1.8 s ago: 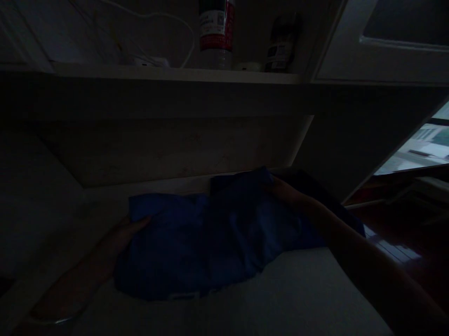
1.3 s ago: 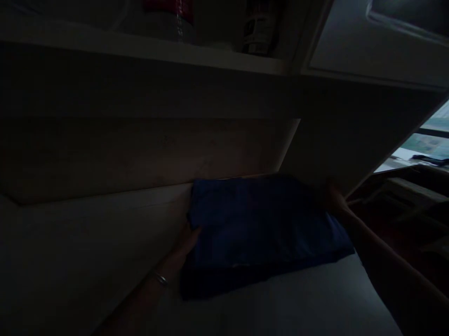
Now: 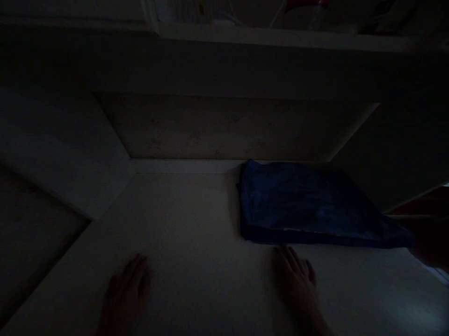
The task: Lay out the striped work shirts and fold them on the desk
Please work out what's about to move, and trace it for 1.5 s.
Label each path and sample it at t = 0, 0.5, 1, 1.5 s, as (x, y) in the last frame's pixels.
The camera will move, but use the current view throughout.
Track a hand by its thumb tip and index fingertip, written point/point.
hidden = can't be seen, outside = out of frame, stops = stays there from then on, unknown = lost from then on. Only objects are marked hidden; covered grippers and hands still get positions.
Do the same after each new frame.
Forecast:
blue work shirt with thin stripes: (309, 199) (309, 199) (309, 199) (294, 197)
left hand: (134, 291)/(149, 275) (140, 287)/(153, 270) (202, 247)/(205, 241) (254, 220)/(260, 218)
right hand: (284, 269)/(278, 253) (282, 271)/(276, 252) (308, 234)/(305, 227) (333, 227)/(320, 214)

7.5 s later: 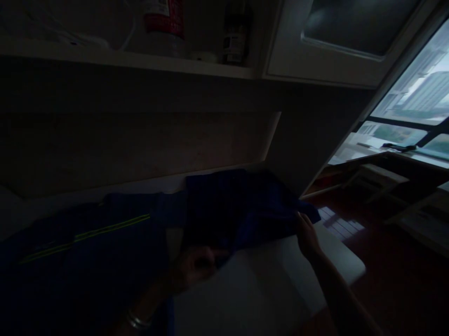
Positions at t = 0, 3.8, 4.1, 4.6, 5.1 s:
dark navy shirt with green stripe: (239, 213) (83, 279) (93, 285) (95, 260) (95, 260)
royal blue striped shirt with chest logo: hidden (223, 215) (223, 215) (223, 215) (239, 210)
left hand: (214, 269)/(213, 272) outside (51, 241)/(61, 229) (159, 215)/(164, 213) (216, 216)/(218, 215)
right hand: (298, 215)/(287, 213) (137, 223)/(152, 205) (175, 214)/(176, 212) (245, 201)/(248, 198) (255, 196)/(253, 199)

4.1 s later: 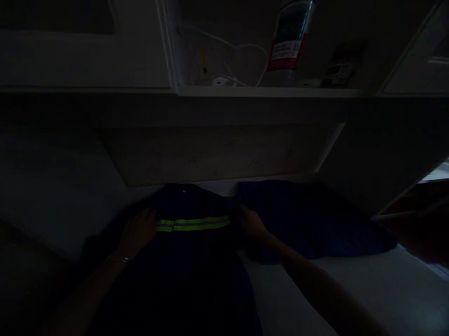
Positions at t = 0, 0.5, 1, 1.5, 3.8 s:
dark navy shirt with green stripe: (182, 261) (182, 242) stops
royal blue striped shirt with chest logo: (312, 219) (312, 219) (320, 218) (327, 222) (368, 275)
left hand: (153, 219)/(155, 212) (227, 212)/(229, 211) (277, 222)/(277, 221) (252, 206)/(247, 210) (264, 216)/(253, 206)
right hand: (239, 214)/(237, 212) (306, 211)/(306, 209) (314, 208)/(310, 211) (336, 214)/(340, 211) (340, 223)/(342, 210)

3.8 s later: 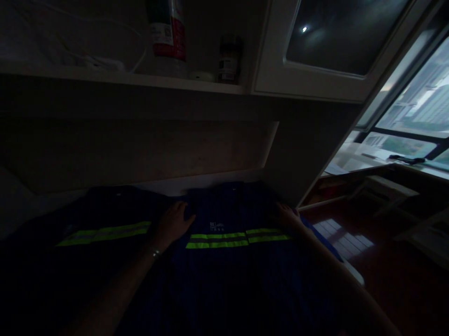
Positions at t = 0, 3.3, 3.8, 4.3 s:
royal blue striped shirt with chest logo: (235, 266) hidden (41, 308) (62, 272)

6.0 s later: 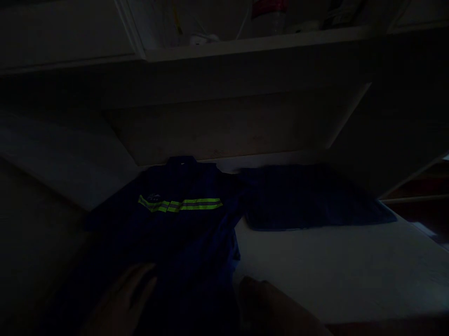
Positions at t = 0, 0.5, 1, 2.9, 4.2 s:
royal blue striped shirt with chest logo: (172, 243) (172, 235) (181, 225) stops
navy striped shirt with round logo: (309, 198) (309, 198) (309, 198) (304, 198) (326, 251)
right hand: (245, 307)/(242, 307) (246, 180)/(248, 176) (282, 174)/(283, 171) (416, 210)/(392, 210) (411, 281)/(402, 267)

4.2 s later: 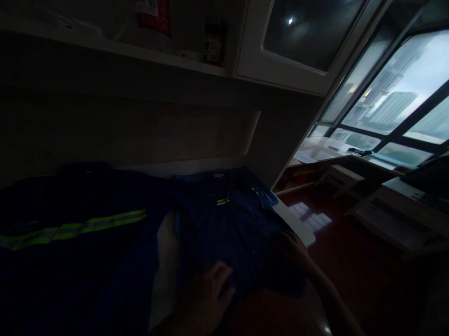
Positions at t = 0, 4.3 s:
navy striped shirt with round logo: (232, 238) (84, 237)
left hand: (230, 286)/(235, 271) (66, 185)/(54, 170)
right hand: (278, 243)/(277, 235) (164, 174)/(164, 169)

